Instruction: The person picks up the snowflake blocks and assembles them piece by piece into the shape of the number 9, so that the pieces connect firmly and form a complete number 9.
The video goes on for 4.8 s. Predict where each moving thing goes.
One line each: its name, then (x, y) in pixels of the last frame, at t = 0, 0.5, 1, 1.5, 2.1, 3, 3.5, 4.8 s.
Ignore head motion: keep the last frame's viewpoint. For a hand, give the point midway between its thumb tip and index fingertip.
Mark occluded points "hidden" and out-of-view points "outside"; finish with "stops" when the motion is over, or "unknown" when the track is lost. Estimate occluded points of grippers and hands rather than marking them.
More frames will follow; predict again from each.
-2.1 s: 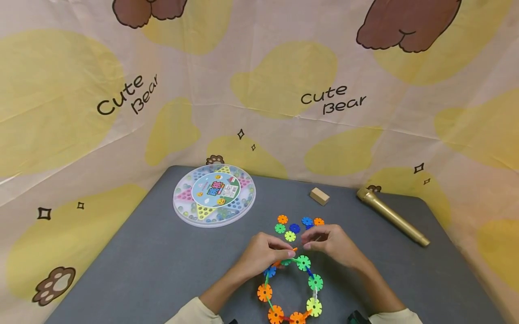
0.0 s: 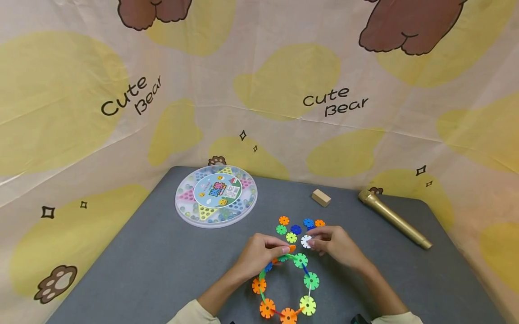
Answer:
multicolored snowflake block ring assembly: (286, 284) (284, 284) (285, 284) (282, 284) (282, 283) (299, 282) (288, 282) (287, 282)
white snowflake block: (307, 241) (301, 244) (298, 244) (297, 245) (296, 246) (297, 242) (294, 242) (291, 240)
left hand: (289, 250) (288, 249) (289, 249) (289, 250) (288, 250) (291, 246) (289, 238) (286, 238)
right hand: (305, 240) (299, 241) (298, 242) (296, 243) (294, 243) (294, 238) (292, 238) (316, 225)

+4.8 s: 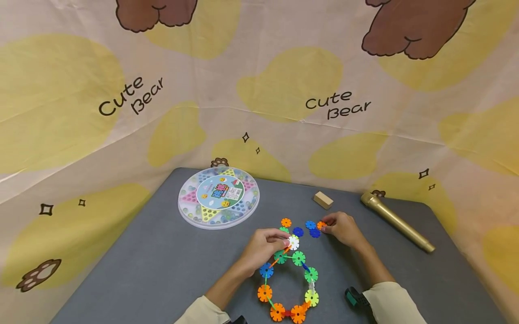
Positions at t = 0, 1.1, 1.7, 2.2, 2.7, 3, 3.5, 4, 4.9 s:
white snowflake block: (294, 242) (292, 243) (295, 246) (295, 247) (294, 245) (294, 245) (293, 246) (292, 251) (292, 253)
orange snowflake block: (321, 225) (304, 235) (303, 237) (302, 237) (302, 238) (302, 238) (300, 239) (299, 244) (297, 246)
right hand: (318, 227) (304, 236) (302, 237) (302, 237) (301, 237) (300, 236) (300, 237) (299, 243) (297, 248)

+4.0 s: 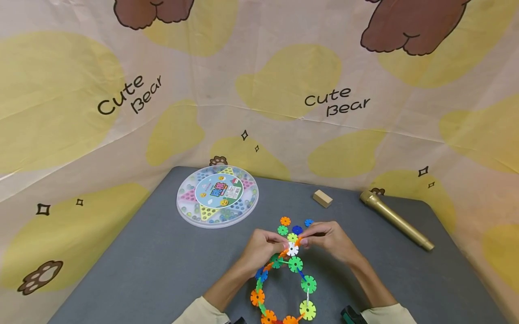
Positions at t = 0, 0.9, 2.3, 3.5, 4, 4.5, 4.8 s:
right hand: (298, 241) (297, 246) (308, 220) (309, 228) (312, 232) (309, 233) (304, 229)

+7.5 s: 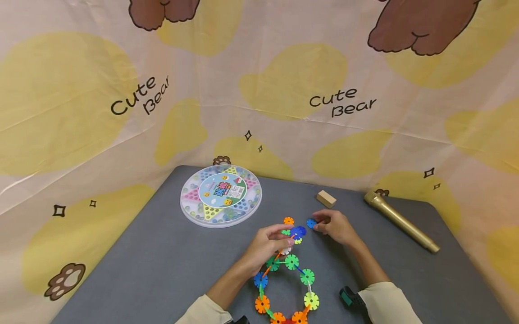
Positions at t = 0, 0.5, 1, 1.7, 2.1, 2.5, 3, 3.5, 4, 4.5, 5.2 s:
light blue snowflake block: (311, 223) (311, 223) (312, 227) (307, 229) (307, 228) (311, 225) (308, 227) (308, 227) (307, 227) (306, 229) (304, 230)
right hand: (310, 222) (308, 224) (310, 227) (306, 228) (308, 227) (312, 225) (310, 228) (310, 227) (309, 229) (306, 231) (303, 232)

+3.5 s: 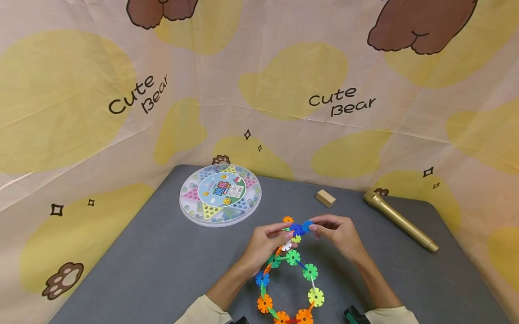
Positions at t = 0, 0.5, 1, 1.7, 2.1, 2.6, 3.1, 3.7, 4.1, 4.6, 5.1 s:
light blue snowflake block: (307, 227) (306, 226) (305, 228) (303, 230) (299, 230) stops
right hand: (309, 226) (308, 228) (306, 230) (302, 231) (298, 232) (302, 226) stops

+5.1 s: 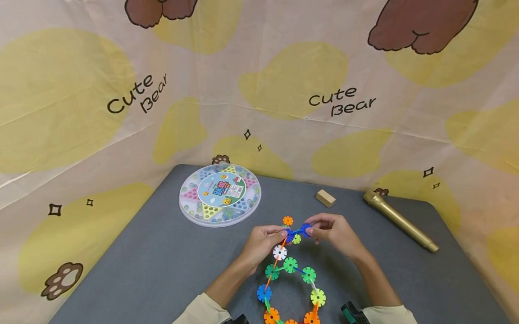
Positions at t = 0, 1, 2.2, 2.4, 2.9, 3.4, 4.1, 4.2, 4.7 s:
light blue snowflake block: (298, 231) (296, 234) (287, 230) hidden hidden hidden hidden hidden hidden
dark blue snowflake block: (306, 229) (304, 232) (296, 227) stops
yellow-green snowflake block: (297, 238) (297, 238) (297, 238) (297, 238) (296, 238) (298, 237) (306, 224) stops
right hand: (303, 228) (301, 230) (303, 230) (301, 231) (294, 237) (295, 238) (306, 226) stops

